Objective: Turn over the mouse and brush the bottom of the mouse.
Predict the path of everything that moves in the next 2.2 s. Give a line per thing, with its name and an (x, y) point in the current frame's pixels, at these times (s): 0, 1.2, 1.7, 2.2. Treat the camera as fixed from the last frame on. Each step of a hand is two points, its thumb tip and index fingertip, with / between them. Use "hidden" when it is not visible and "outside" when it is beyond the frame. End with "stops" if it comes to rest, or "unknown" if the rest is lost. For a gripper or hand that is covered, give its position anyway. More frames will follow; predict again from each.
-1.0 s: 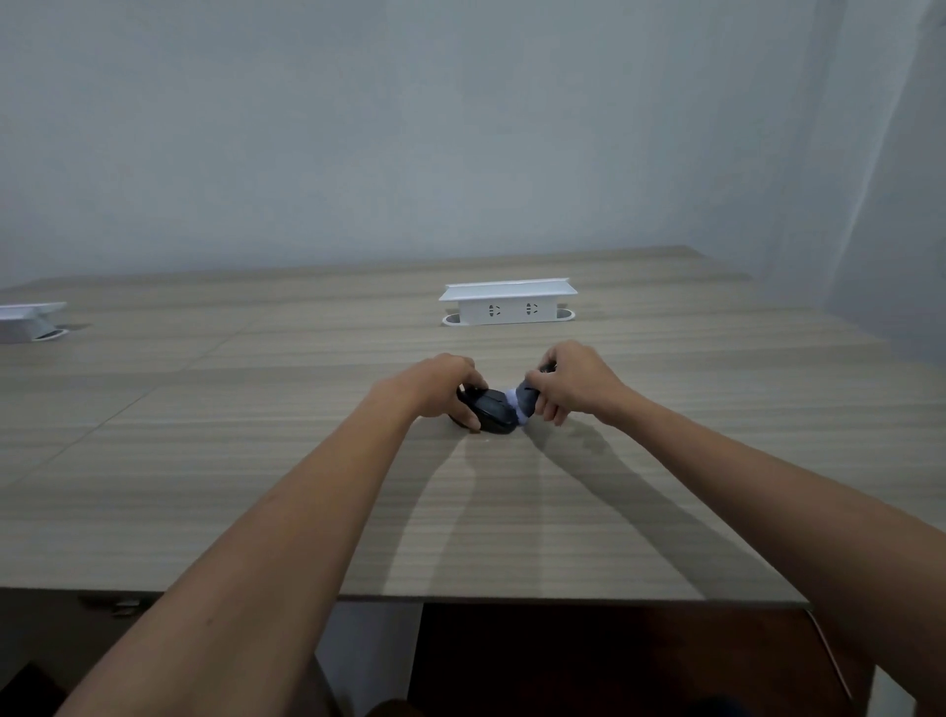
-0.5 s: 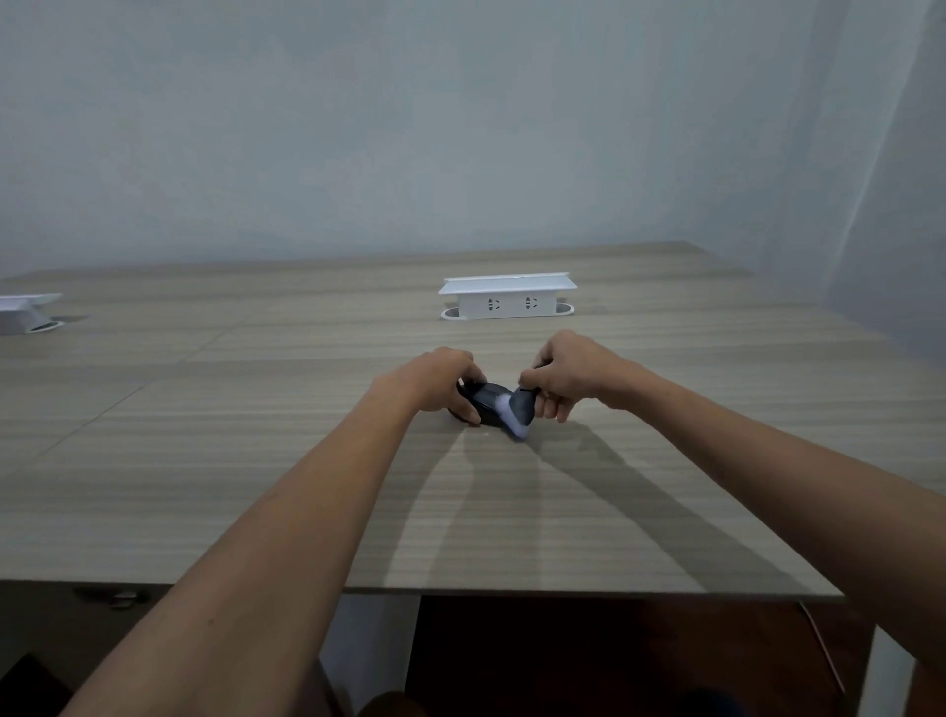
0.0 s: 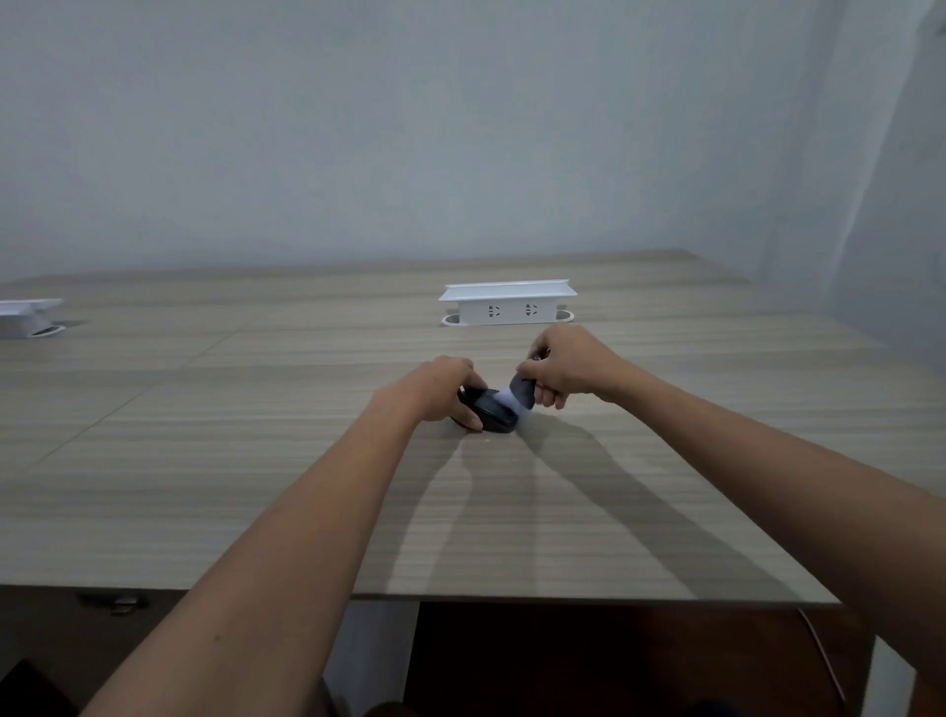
black-handled brush with pale bristles: (525, 384) (515, 389) (545, 379) (574, 381)
left hand: (480, 424)/(485, 390) (481, 425)/(484, 389) (487, 414)/(470, 405) (492, 414)/(467, 416)
right hand: (532, 369)/(534, 387) (520, 374)/(522, 387) (551, 364)/(550, 375) (593, 390)/(568, 378)

